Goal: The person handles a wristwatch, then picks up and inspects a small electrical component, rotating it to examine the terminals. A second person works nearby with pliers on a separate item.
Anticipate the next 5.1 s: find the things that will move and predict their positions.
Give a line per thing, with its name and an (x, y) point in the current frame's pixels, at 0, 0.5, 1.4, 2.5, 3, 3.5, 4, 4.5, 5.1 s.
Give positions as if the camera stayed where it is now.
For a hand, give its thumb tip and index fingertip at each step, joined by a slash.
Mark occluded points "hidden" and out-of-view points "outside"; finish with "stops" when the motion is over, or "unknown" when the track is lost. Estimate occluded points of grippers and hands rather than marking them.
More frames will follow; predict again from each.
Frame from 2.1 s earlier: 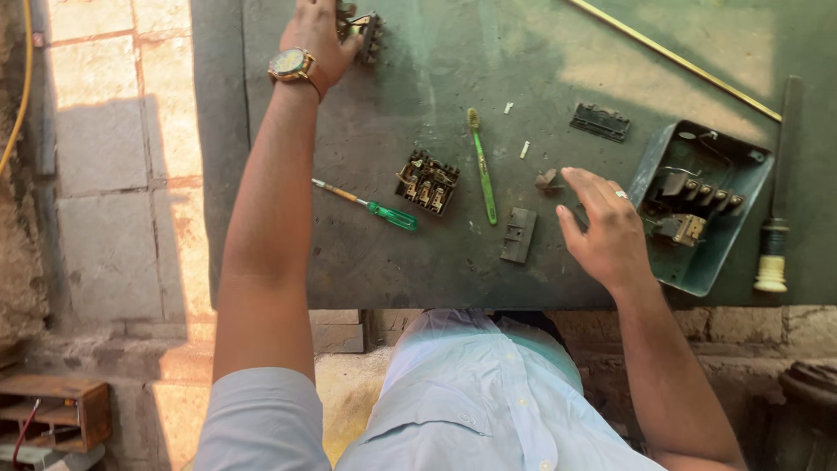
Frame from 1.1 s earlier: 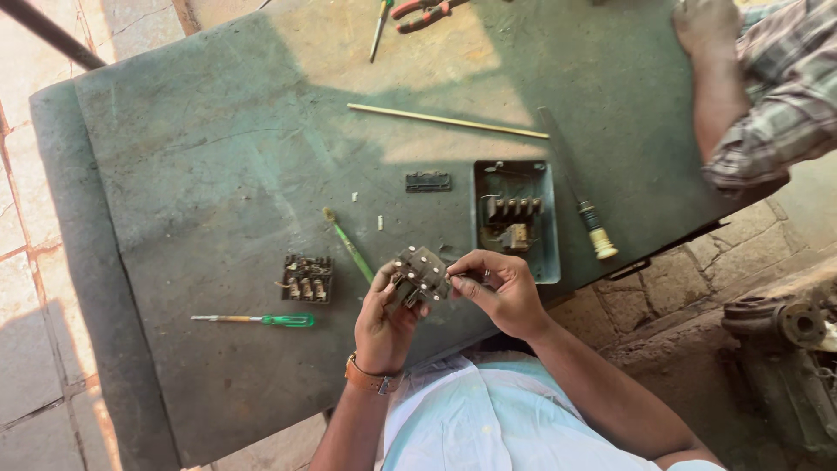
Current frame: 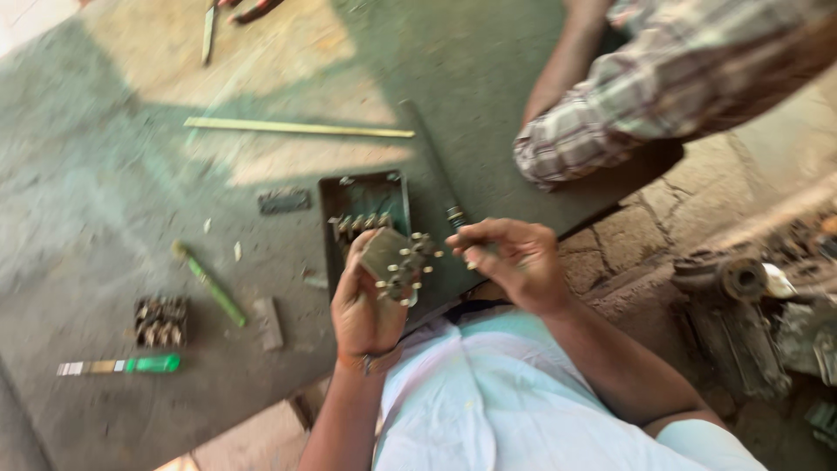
dark contact carrier block with round terminals: (399, 263) (329, 303) (334, 298) (364, 276) (346, 271) (344, 270) (350, 279) stops
small folded piece of brown sandpaper: (476, 246) (428, 269) hidden hidden hidden hidden hidden hidden (396, 308)
left hand: (352, 260)/(373, 232) (297, 256)/(326, 271) (300, 265)/(328, 223) (318, 262)/(342, 238) (307, 255)/(328, 250) (296, 261)/(316, 259) (306, 265)/(325, 263) (305, 264)/(323, 259) (304, 261)/(323, 255)
right hand: (475, 253)/(463, 237) (436, 281)/(426, 257) (350, 314)/(354, 307) (384, 324)/(373, 307) (396, 338)/(367, 296) (384, 326)/(354, 300) (356, 327)/(355, 310) (376, 312)/(365, 293) (373, 307)/(371, 292)

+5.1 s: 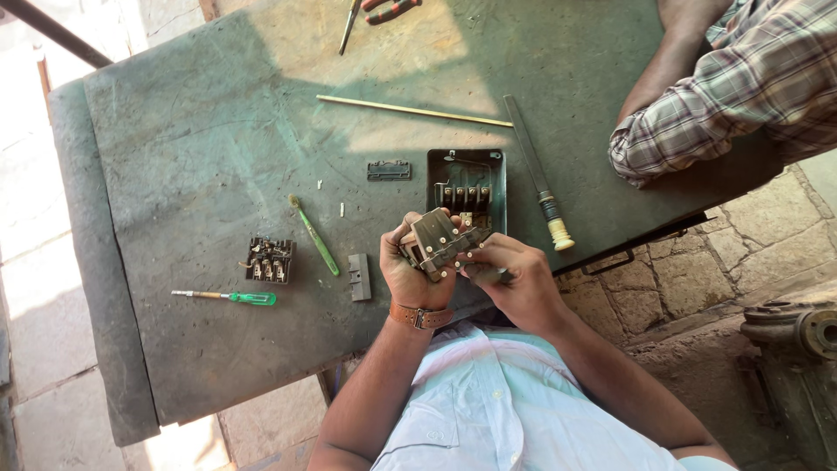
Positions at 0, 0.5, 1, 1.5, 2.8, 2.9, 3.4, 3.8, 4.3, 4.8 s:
small folded piece of brown sandpaper: (485, 273) (491, 268) (491, 275) (491, 278) (485, 254) (485, 254) (479, 259) (481, 252) hidden hidden
left hand: (400, 226)/(418, 221) (398, 229)/(418, 227) (401, 226)/(422, 229) (404, 226)/(422, 223) (402, 223)/(422, 220) (402, 223)/(422, 220) (401, 223)/(423, 218) (401, 222)/(421, 216) (402, 222)/(423, 215) (411, 216)/(449, 201)
right hand: (462, 271)/(462, 257) (460, 271)/(464, 258) (467, 277)/(462, 266) (470, 283)/(471, 272) (488, 259)/(483, 234) (490, 259)/(482, 234) (482, 266)/(486, 262) (488, 258)/(493, 256) (613, 228)/(608, 221) (730, 250)/(743, 241)

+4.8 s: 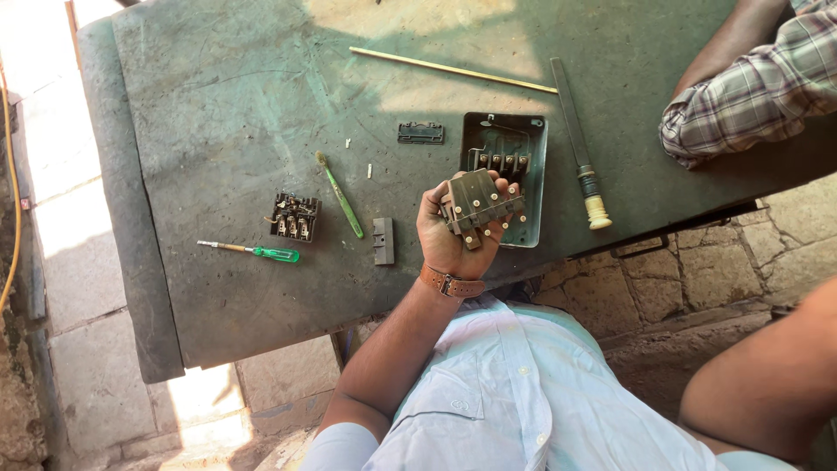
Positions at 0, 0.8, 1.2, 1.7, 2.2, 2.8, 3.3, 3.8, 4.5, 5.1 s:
dark contact carrier block with round terminals: (480, 205) (484, 209) (494, 205) (483, 208) (482, 208) (460, 213) (456, 212) (452, 208) (453, 203) (424, 225)
left hand: (442, 182)/(482, 169) (439, 187)/(470, 186) (445, 182)/(466, 186) (444, 187)/(465, 188) (435, 186)/(456, 186) (424, 191)/(445, 192) (418, 193)/(442, 185) (413, 187)/(449, 179) (413, 184)/(432, 177) (384, 197)/(404, 195)
right hand: (794, 241)/(811, 231) (501, 272)/(483, 241) (497, 277)/(483, 235) (493, 280)/(480, 237) (485, 279)/(475, 243) (477, 284)/(461, 236) (473, 280)/(456, 229) (476, 282)/(456, 226) (477, 274)/(452, 220) (427, 287)/(415, 240)

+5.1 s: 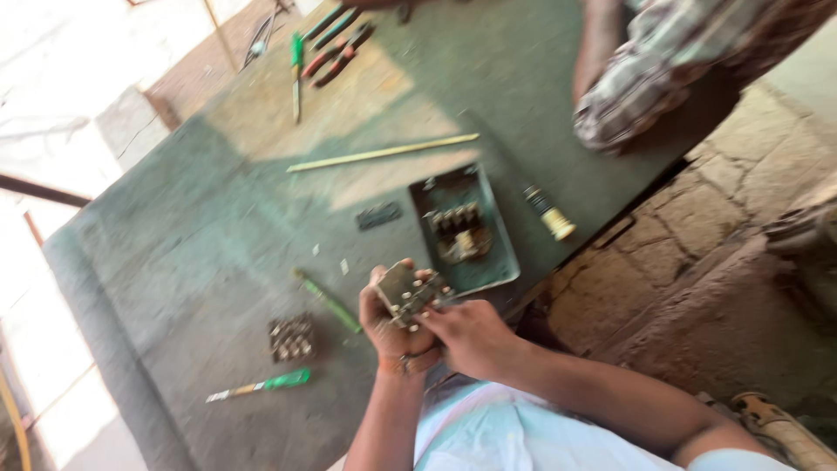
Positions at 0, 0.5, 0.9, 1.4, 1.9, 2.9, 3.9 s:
dark contact carrier block with round terminals: (411, 293) (415, 303) (437, 302) (419, 303) (414, 300) (421, 284) (428, 283)
left hand: (365, 283)/(382, 273) (377, 288)/(396, 284) (384, 285)/(416, 277) (376, 287)/(409, 276) (379, 286)/(395, 275) (380, 266)/(399, 270) (389, 267)/(408, 268)
right hand: (437, 349)/(407, 311) (445, 371)/(415, 325) (459, 359)/(431, 319) (449, 367)/(418, 320) (447, 374)/(416, 321) (459, 347)/(431, 306) (455, 342)/(435, 312)

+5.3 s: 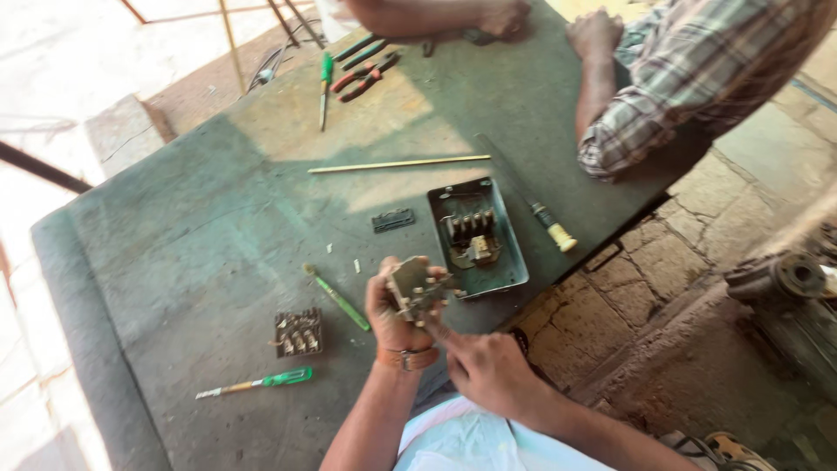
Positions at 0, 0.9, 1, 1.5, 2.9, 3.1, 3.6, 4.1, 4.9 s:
dark contact carrier block with round terminals: (420, 288) (430, 299) (432, 300) (419, 309) (431, 297) (436, 286) (446, 300) (438, 303) (434, 304)
left hand: (390, 271)/(405, 270) (391, 273)/(403, 277) (386, 277)/(401, 278) (375, 283)/(390, 285) (393, 278)/(416, 267) (392, 272)/(420, 260) (391, 272)/(422, 271) (394, 276)/(422, 276) (390, 278)/(418, 280)
right hand: (449, 355)/(428, 313) (452, 356)/(434, 324) (451, 354)/(432, 327) (443, 366)/(420, 334) (456, 358)/(434, 321) (463, 356)/(437, 313) (460, 356)/(434, 317) (470, 367)/(443, 324) (450, 345)/(451, 327)

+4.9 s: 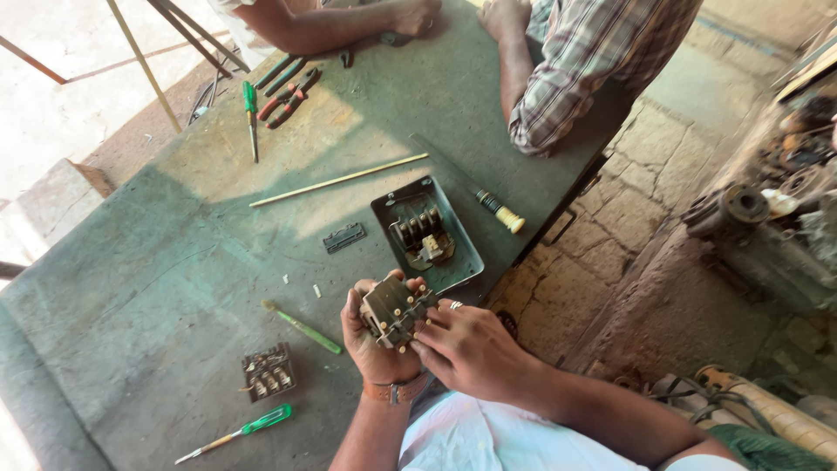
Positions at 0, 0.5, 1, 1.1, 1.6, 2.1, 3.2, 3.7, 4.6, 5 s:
dark contact carrier block with round terminals: (396, 311) (376, 309) (384, 311) (384, 308) (387, 299) (383, 314) (389, 305) stops
small folded piece of brown sandpaper: hidden (476, 309) (468, 290) (468, 278) (444, 283) (447, 298) hidden hidden (449, 295) (452, 304)
left hand: (348, 296)/(375, 292) (330, 296)/(353, 288) (336, 296)/(361, 287) (336, 297)/(363, 288) (341, 290)/(378, 270) (342, 284)/(369, 292) (334, 295)/(360, 290) (336, 296)/(362, 287) (340, 294)/(363, 295) (338, 294)/(362, 295)
right hand: (418, 348)/(415, 331) (489, 324)/(479, 317) (484, 286)/(471, 287) (486, 277)/(472, 276) (464, 279)/(459, 275) (457, 299)/(455, 287) (420, 351)/(401, 328) (424, 357)/(392, 326) (447, 308)/(445, 300) (446, 310)/(433, 302)

